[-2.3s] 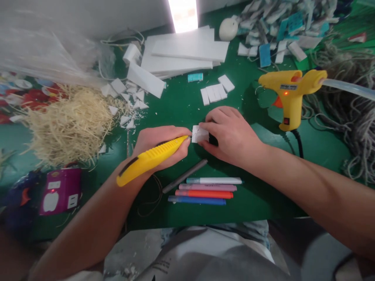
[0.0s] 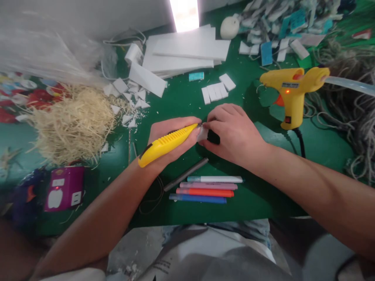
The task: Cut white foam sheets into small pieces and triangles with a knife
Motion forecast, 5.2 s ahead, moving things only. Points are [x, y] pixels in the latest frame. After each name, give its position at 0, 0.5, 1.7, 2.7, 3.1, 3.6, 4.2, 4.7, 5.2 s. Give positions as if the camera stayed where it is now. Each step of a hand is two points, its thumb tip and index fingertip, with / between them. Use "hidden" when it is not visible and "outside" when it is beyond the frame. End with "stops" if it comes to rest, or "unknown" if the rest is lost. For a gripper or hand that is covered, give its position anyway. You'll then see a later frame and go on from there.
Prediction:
yellow utility knife: [167, 144] [166, 145] [166, 145] [163, 145] [159, 147] [158, 147] [155, 151] [143, 153] [160, 144]
left hand: [198, 128]/[200, 126] [196, 129]/[197, 135] [197, 129]/[199, 126] [195, 130]/[197, 131] [192, 132]/[194, 130] [193, 132]/[195, 130] [190, 135]/[193, 136] [183, 133]/[188, 133] [194, 128]/[195, 126]

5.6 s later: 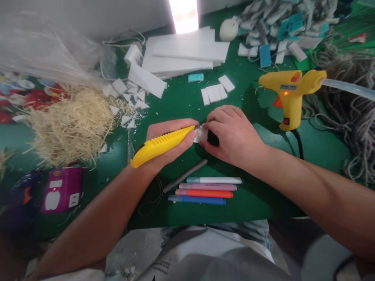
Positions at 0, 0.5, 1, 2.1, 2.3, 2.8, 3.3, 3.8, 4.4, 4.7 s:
yellow utility knife: [162, 144] [165, 145] [158, 145] [162, 149] [160, 148] [153, 147] [164, 147] [165, 146] [162, 144] [151, 147]
small white foam piece: [201, 135] [202, 134] [201, 134] [208, 135] [209, 135] [210, 135] [209, 135] [208, 135] [209, 134] [209, 132]
white foam triangle offcut: hidden hidden hidden [197, 130] [197, 130] [197, 125] [198, 129] [197, 129] [186, 124] [181, 121]
left hand: [195, 130]/[195, 127] [195, 130]/[195, 135] [190, 131]/[192, 137] [195, 134]/[199, 130] [195, 135]/[199, 131] [190, 130]/[193, 127] [196, 134]/[199, 129] [195, 132]/[199, 130] [186, 125]/[189, 119] [179, 122]/[183, 114]
right hand: [203, 138]/[203, 133] [202, 137]/[203, 133] [202, 137]/[203, 133] [215, 139]/[197, 121] [217, 139]/[197, 116] [217, 140]/[196, 119] [216, 140]/[196, 118] [214, 140]/[197, 118] [217, 137]/[196, 114] [209, 138]/[200, 115]

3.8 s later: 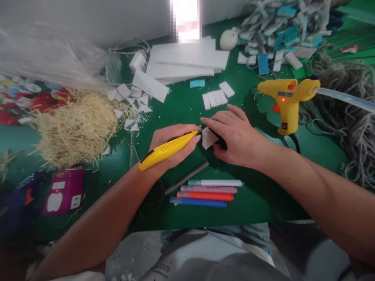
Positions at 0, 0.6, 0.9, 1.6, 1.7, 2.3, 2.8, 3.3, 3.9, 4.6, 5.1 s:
yellow utility knife: [168, 149] [165, 147] [155, 150] [153, 154] [150, 153] [148, 158] [155, 158] [167, 160] [175, 161] [179, 164] [167, 177]
small white foam piece: [209, 138] [210, 137] [210, 135] [207, 135] [206, 136] [208, 138] [202, 140] [203, 141] [206, 141] [207, 140] [204, 140]
white foam triangle offcut: [199, 133] [189, 127] [183, 124] stops
left hand: [197, 136]/[201, 134] [188, 129]/[191, 123] [182, 126]/[186, 118] [188, 133]/[194, 130] [185, 131]/[192, 128] [182, 131]/[187, 125] [189, 135]/[193, 130] [192, 144]/[201, 134] [195, 148]/[208, 138] [198, 149]/[208, 139] [192, 153]/[203, 140]
right hand: [215, 143]/[198, 122] [218, 141]/[198, 118] [210, 141]/[201, 119] [212, 139]/[201, 130] [213, 141]/[199, 131] [214, 141]/[199, 132] [205, 145]/[203, 133] [204, 143]/[203, 134] [204, 143]/[202, 136] [205, 141]/[203, 137] [209, 141]/[203, 137]

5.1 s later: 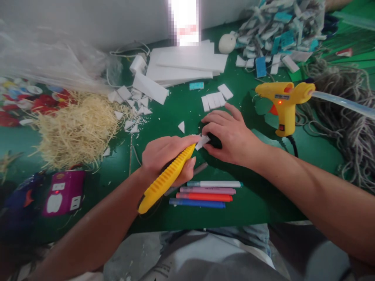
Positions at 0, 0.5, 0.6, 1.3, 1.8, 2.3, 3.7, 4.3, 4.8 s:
yellow utility knife: [166, 179] [145, 176] [145, 172] [165, 156] [167, 156] [168, 156] [172, 157] [171, 159] [170, 161]
left hand: [191, 154]/[202, 142] [172, 151]/[180, 132] [172, 148]/[180, 130] [188, 141]/[191, 131] [189, 141]/[193, 131] [189, 142]/[194, 132] [192, 137]/[199, 134] stops
right hand: [208, 142]/[202, 139] [212, 143]/[190, 132] [209, 141]/[196, 131] [205, 139]/[199, 139] stops

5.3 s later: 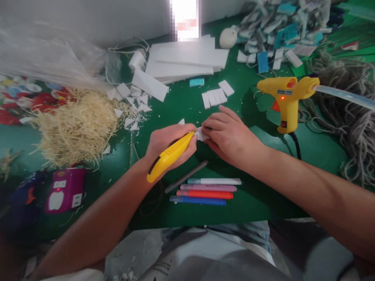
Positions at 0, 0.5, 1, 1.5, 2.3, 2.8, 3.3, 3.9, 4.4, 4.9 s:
yellow utility knife: [170, 156] [169, 155] [167, 156] [165, 160] [162, 167] [155, 166] [159, 167] [161, 154] [166, 153] [168, 153]
left hand: [192, 135]/[198, 135] [192, 135]/[198, 135] [191, 136]/[195, 136] [190, 138]/[195, 138] [188, 142]/[193, 139] [184, 143]/[190, 139] [187, 143]/[191, 140] [188, 133]/[189, 128] [191, 134]/[193, 129] [192, 133]/[194, 129]

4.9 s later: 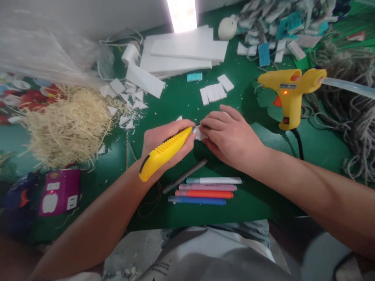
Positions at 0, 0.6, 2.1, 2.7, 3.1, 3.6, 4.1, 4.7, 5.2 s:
yellow utility knife: [165, 152] [168, 153] [148, 161] [165, 154] [163, 157] [157, 163] [153, 158] [155, 160] hidden
left hand: [191, 131]/[193, 126] [193, 132]/[196, 129] [183, 135]/[186, 130] [192, 132]/[194, 128] [189, 134]/[193, 135] [185, 139]/[190, 137] [186, 137]/[187, 131] [186, 139]/[189, 134] unknown
right hand: [202, 135]/[199, 137] [202, 134]/[200, 137] [202, 134]/[200, 136] [203, 135]/[199, 136] [203, 134]/[201, 140] [203, 134]/[202, 137] [203, 135]/[199, 135] [208, 135]/[194, 131] [211, 134]/[188, 108]

